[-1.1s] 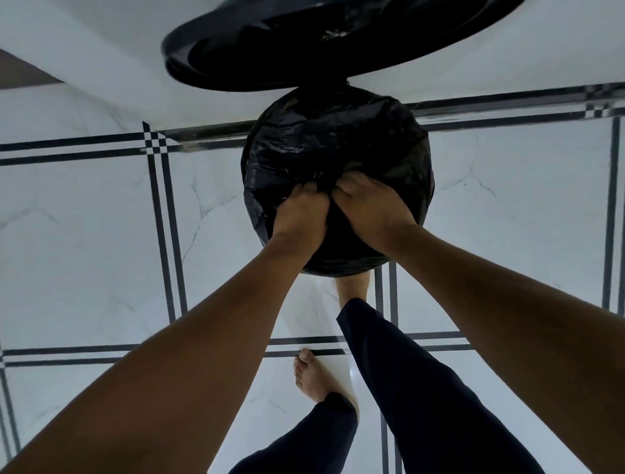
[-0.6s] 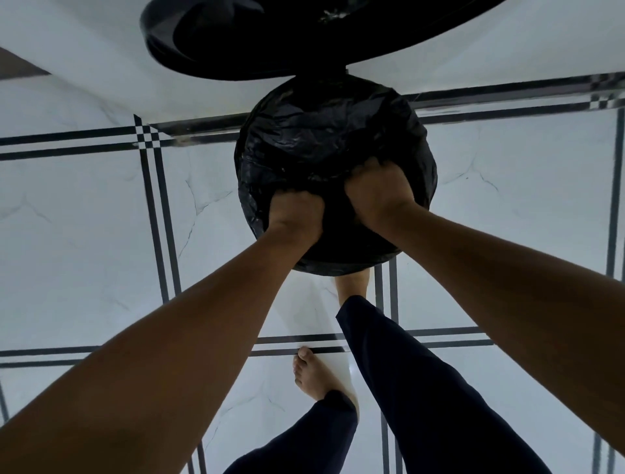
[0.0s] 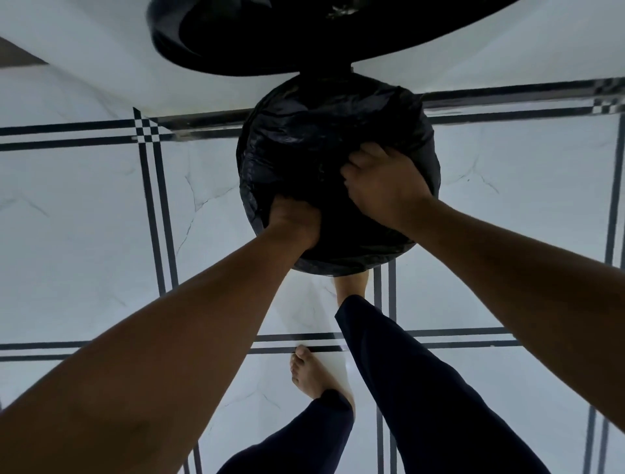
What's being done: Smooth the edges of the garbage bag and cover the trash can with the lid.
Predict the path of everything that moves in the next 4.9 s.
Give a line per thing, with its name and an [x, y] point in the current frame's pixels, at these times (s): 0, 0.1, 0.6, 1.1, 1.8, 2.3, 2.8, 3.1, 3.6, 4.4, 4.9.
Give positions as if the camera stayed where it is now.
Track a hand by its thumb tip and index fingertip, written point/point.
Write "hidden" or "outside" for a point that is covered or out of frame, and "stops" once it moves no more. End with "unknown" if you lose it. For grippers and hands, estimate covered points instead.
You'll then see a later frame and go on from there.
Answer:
black garbage bag: [336, 172] [332, 173] [332, 174] [332, 161] [332, 154] [331, 165] [331, 172] [330, 173] [329, 171] [336, 175] [335, 175]
left hand: [316, 225]/[309, 214] [326, 212]/[323, 213] [323, 230]/[310, 166] [346, 207]/[338, 171] [362, 196]/[348, 153] [368, 204]/[345, 166] [357, 225]/[331, 191] [363, 215]/[349, 200] [360, 215]/[342, 213] [262, 113]/[272, 126] [240, 199]/[245, 196]
right hand: [360, 186]/[358, 176] [347, 173]/[345, 159] [362, 179]/[367, 122] [370, 176]/[366, 122] [372, 175]/[366, 121] [371, 176]/[366, 122] [369, 176]/[365, 121] [370, 177]/[366, 121] [370, 176]/[365, 123] [376, 77]/[382, 87] [438, 159]/[441, 149]

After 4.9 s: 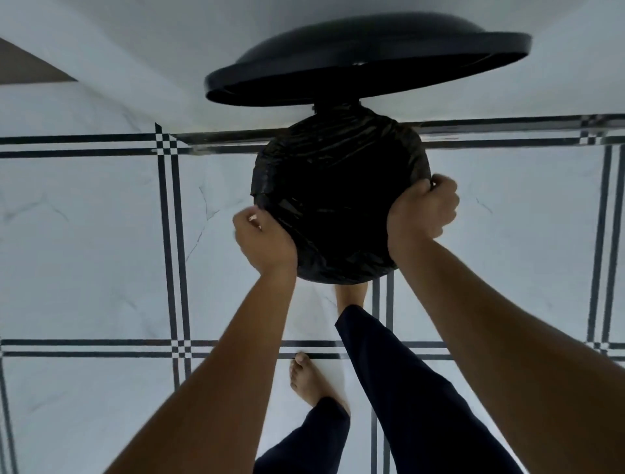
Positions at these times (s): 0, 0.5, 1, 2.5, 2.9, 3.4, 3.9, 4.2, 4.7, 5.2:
black garbage bag: [342, 195] [343, 195] [343, 197] [344, 194] [342, 194] [344, 192] [339, 194] [344, 216] stops
black trash can lid: [366, 61] [366, 61] [366, 61] [366, 61] [366, 61] [366, 61] [366, 61] [366, 61] [355, 44] [363, 163]
left hand: [255, 214]/[259, 210] [293, 267]/[298, 252] [291, 263]/[304, 257] [251, 208]/[263, 203] [265, 169]/[281, 166] [282, 123]/[287, 137] [292, 136]/[289, 137] [304, 185]/[289, 165] [308, 66]/outside [347, 212]/[337, 164]
right hand: [435, 184]/[437, 175] [403, 245]/[414, 241] [419, 248]/[400, 238] [454, 192]/[444, 195] [424, 141]/[414, 149] [381, 118]/[390, 121] [373, 147]/[397, 114] [364, 188]/[389, 141] [390, 87]/outside [381, 205]/[383, 161]

